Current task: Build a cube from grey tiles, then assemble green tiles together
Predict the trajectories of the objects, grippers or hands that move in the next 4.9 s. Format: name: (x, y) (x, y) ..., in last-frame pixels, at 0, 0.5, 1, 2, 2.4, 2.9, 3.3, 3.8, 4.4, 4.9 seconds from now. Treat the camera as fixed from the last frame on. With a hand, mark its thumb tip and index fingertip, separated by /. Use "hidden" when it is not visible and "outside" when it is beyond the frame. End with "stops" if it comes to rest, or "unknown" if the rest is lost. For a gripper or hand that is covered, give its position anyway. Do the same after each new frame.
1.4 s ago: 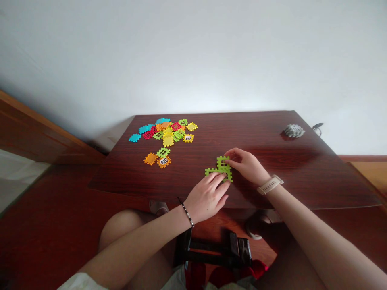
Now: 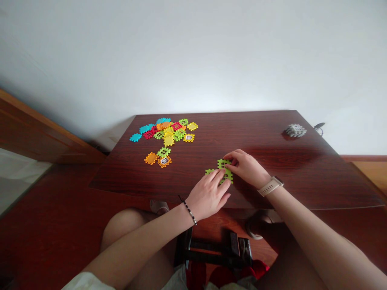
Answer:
green window tile: (164, 151) (164, 151) (164, 151) (164, 151) (164, 151) (164, 151) (164, 152) (163, 152) (175, 144) (190, 147)
left hand: (230, 194)/(230, 182) (221, 187)/(225, 169) (215, 183)/(215, 171) (216, 179)/(215, 166) (208, 180)/(208, 167) (209, 179)/(208, 168) (182, 155)/(181, 149) (167, 155)/(162, 149) (176, 150)/(174, 138) (189, 152)/(189, 140)
right hand: (227, 165)/(224, 161) (227, 162)/(224, 159) (230, 158)/(227, 151) (235, 158)/(230, 151) (234, 163)/(230, 154) stops

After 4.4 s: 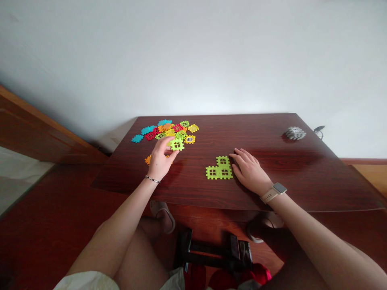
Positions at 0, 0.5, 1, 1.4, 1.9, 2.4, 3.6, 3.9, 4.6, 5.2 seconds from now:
green window tile: (177, 145) (191, 148) (192, 157) (202, 167) (209, 171) (213, 159) stops
left hand: (177, 151)/(175, 139) (189, 153)/(190, 141) (189, 157)/(196, 149) (202, 161)/(201, 155) (209, 164)/(207, 157) (207, 160)/(205, 156) (208, 159)/(208, 154) (209, 160)/(209, 155) (206, 161)/(210, 158) (206, 168)/(216, 167)
right hand: (233, 165)/(230, 156) (233, 164)/(230, 153) (234, 161)/(230, 149) (224, 168)/(218, 154) (214, 172)/(213, 166) (219, 165)/(220, 163) (226, 167)/(224, 157) (225, 171)/(223, 159) stops

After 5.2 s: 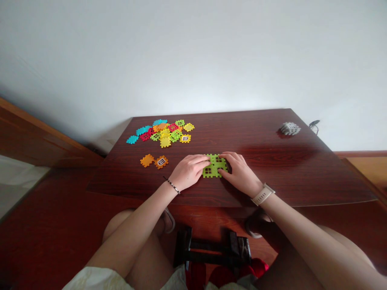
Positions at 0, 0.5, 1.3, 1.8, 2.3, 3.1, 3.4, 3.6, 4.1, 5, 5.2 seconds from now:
left hand: (202, 166)/(212, 165) (204, 168)/(213, 165) (205, 167)/(214, 164) (197, 164)/(207, 163) (196, 168)/(208, 164) (197, 168)/(209, 164) (197, 167)/(208, 166) (197, 165)/(207, 165) (177, 147)/(179, 139) stops

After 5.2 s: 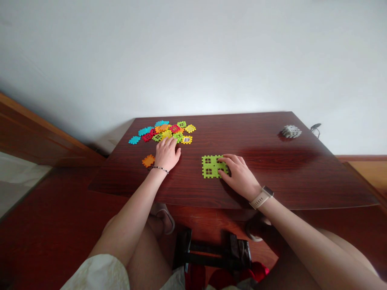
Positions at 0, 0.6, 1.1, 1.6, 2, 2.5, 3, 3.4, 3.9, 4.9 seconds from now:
green window tile: (178, 137) (177, 138) (178, 140) (181, 143) (183, 143) (193, 153) (208, 176) (214, 163) (223, 161) (230, 159)
left hand: (179, 148)/(179, 141) (179, 148)/(179, 143) (179, 148)/(179, 146) (179, 149)/(179, 150) (180, 149)/(180, 141) (190, 152)/(194, 153) (213, 171)/(207, 168) (209, 169)/(209, 162) (211, 181)/(211, 155) (211, 182)/(212, 164)
right hand: (220, 170)/(218, 162) (220, 170)/(217, 162) (220, 170)/(218, 162) (220, 170)/(218, 162) (220, 170)/(217, 162) (219, 169)/(218, 159) (215, 173)/(209, 159) (220, 166)/(214, 157) (224, 163)/(221, 153) (231, 159)/(230, 153)

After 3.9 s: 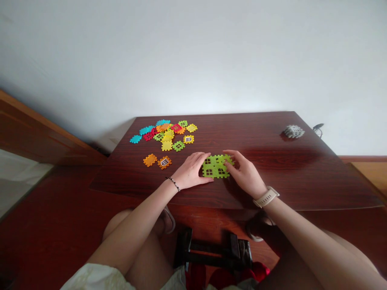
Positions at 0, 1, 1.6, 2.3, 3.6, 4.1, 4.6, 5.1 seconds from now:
left hand: (212, 181)/(213, 155) (212, 181)/(214, 164) stops
right hand: (226, 163)/(223, 153) (232, 159)/(232, 152) (232, 159)/(228, 154) (231, 159)/(226, 156) (233, 167)/(226, 163) (230, 166)/(225, 163) (226, 166)/(221, 159) (225, 165)/(221, 158)

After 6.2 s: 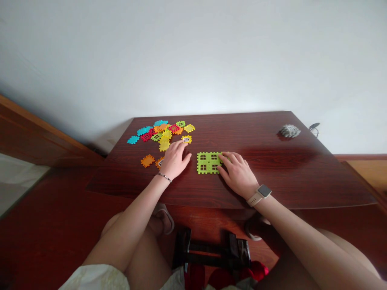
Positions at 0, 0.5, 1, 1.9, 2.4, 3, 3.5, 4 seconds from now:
green window tile: (178, 146) (179, 147) (185, 146) (208, 163) (218, 161) (237, 151) (235, 152) (229, 156)
left hand: (190, 154)/(189, 145) (179, 150)/(179, 144) (184, 143)/(185, 145) (206, 158)/(208, 162) (203, 156)/(202, 161) (207, 169)/(212, 160) stops
right hand: (219, 167)/(217, 156) (219, 167)/(217, 158) (225, 165)/(215, 161) (216, 172)/(211, 155) (225, 163)/(221, 157) (239, 150)/(238, 140) (235, 151)/(238, 147) (232, 152)/(232, 148)

